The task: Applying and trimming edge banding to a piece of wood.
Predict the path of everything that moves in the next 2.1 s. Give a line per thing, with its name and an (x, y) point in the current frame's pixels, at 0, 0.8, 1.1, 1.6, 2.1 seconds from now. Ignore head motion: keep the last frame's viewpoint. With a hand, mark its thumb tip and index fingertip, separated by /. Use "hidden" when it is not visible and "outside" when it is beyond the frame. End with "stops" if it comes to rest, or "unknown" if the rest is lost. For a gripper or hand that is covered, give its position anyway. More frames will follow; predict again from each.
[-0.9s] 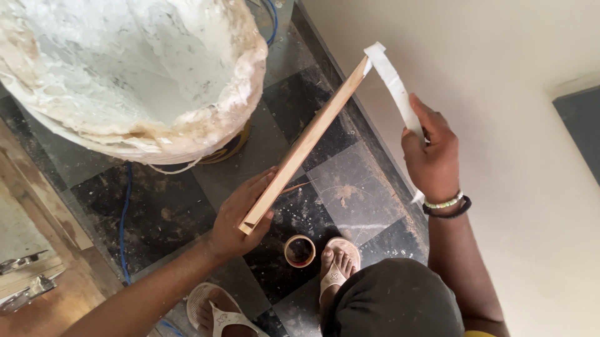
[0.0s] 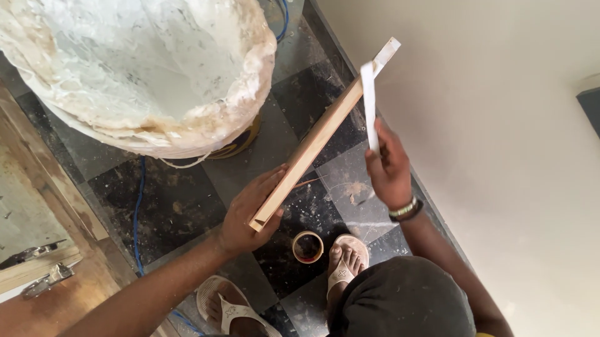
glue-coated white flexible strip: (373, 139) (373, 125) (405, 152) (383, 131) (406, 153)
right hand: (372, 148)/(377, 122) (372, 141)/(376, 113) (413, 162)/(413, 133) (384, 140)/(379, 112) (406, 161)/(404, 134)

